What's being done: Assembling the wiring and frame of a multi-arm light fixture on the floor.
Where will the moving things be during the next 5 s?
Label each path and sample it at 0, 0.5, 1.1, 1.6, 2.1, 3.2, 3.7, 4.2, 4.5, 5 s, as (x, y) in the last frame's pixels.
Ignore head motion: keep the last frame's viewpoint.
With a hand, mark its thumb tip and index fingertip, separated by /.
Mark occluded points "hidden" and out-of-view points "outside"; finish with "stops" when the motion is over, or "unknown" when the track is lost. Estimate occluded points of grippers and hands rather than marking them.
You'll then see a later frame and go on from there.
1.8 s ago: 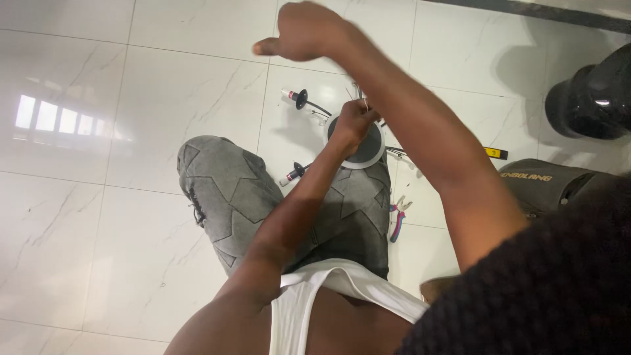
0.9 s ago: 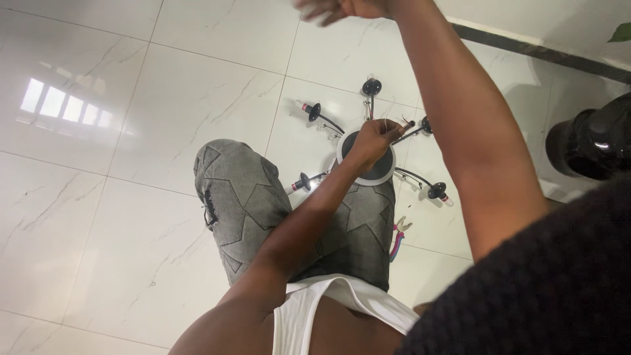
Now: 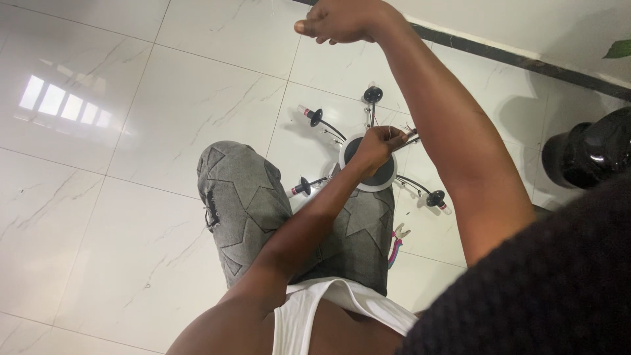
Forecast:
bundle of thin fixture wires: (393, 132) (395, 132) (422, 148) (419, 136) (429, 145) (440, 142) (441, 142) (438, 140) (435, 140) (433, 140)
left hand: (407, 137)/(405, 142) (410, 137)/(409, 141) (431, 152)/(430, 155) (430, 143)/(426, 145) (424, 145)/(426, 146) (430, 144)/(434, 147) (429, 143)/(432, 145) (426, 141)/(429, 142) (432, 142)/(435, 145) (435, 144)/(436, 150)
right hand: (296, 26)/(313, 31) (289, 54)/(314, 47) (280, 232)/(284, 222) (430, 171)/(426, 162) (448, 164)/(455, 152) (444, 156)/(450, 154) (446, 157)/(451, 154) (440, 155)/(445, 154) (434, 150)/(430, 151) (427, 151)/(418, 150)

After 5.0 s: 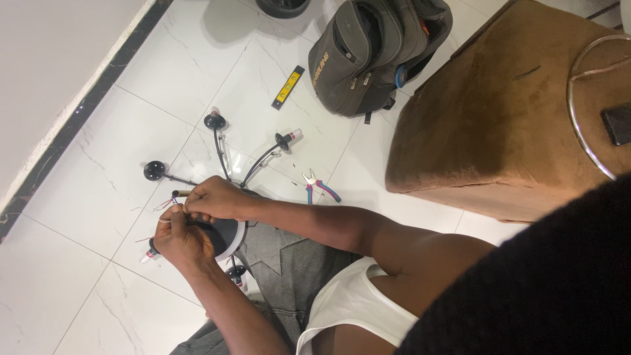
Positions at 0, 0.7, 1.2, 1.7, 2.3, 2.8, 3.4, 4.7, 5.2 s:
left hand: (177, 207)/(182, 207) (181, 208)/(185, 210) (175, 199)/(176, 198) (173, 196)/(178, 197) (177, 192)/(183, 192) stops
right hand: (188, 208)/(188, 213) (197, 201)/(196, 210) (196, 178)/(210, 181) (178, 201)/(174, 197) (185, 191)/(190, 194) (184, 187)/(186, 193) (177, 201)/(175, 197) (176, 201)/(171, 198) (188, 186)/(189, 193)

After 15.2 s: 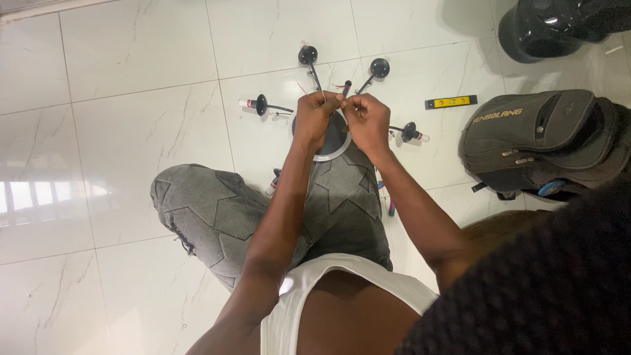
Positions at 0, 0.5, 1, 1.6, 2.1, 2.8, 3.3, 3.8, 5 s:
bundle of thin fixture wires: (336, 97) (338, 97) (336, 96) (323, 95) (321, 94) (325, 95) stops
left hand: (341, 97)/(343, 99) (342, 96)/(343, 98) (340, 99)/(343, 98) (314, 98)/(325, 90) (317, 92)/(327, 86) (329, 99)/(329, 94) (326, 99)/(327, 90) (326, 101)/(328, 93) (313, 92)/(322, 87)
right hand: (344, 103)/(345, 105) (349, 103)/(349, 104) (347, 98)/(346, 103) (346, 82)/(346, 78) (328, 86)/(328, 76) (337, 73)/(338, 72) (344, 69)/(343, 73) (344, 71)/(343, 74) (339, 76)/(342, 70)

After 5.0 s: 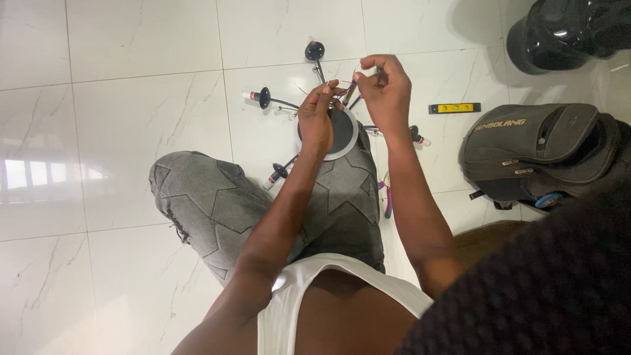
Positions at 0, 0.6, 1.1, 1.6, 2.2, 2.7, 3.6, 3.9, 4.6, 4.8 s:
left hand: (327, 88)/(336, 83) (330, 89)/(335, 86) (339, 93)/(344, 89) (339, 93)/(342, 88) (344, 95)/(347, 92) (348, 97)/(351, 92) (351, 94)/(354, 92) stops
right hand: (357, 74)/(360, 68) (354, 89)/(359, 77) (355, 90)/(361, 86) (359, 87)/(362, 81) (352, 101)/(354, 93) (352, 91)/(352, 94) (361, 94)/(356, 101) (361, 100)/(367, 99) (357, 94)/(357, 98) (365, 95)/(363, 102)

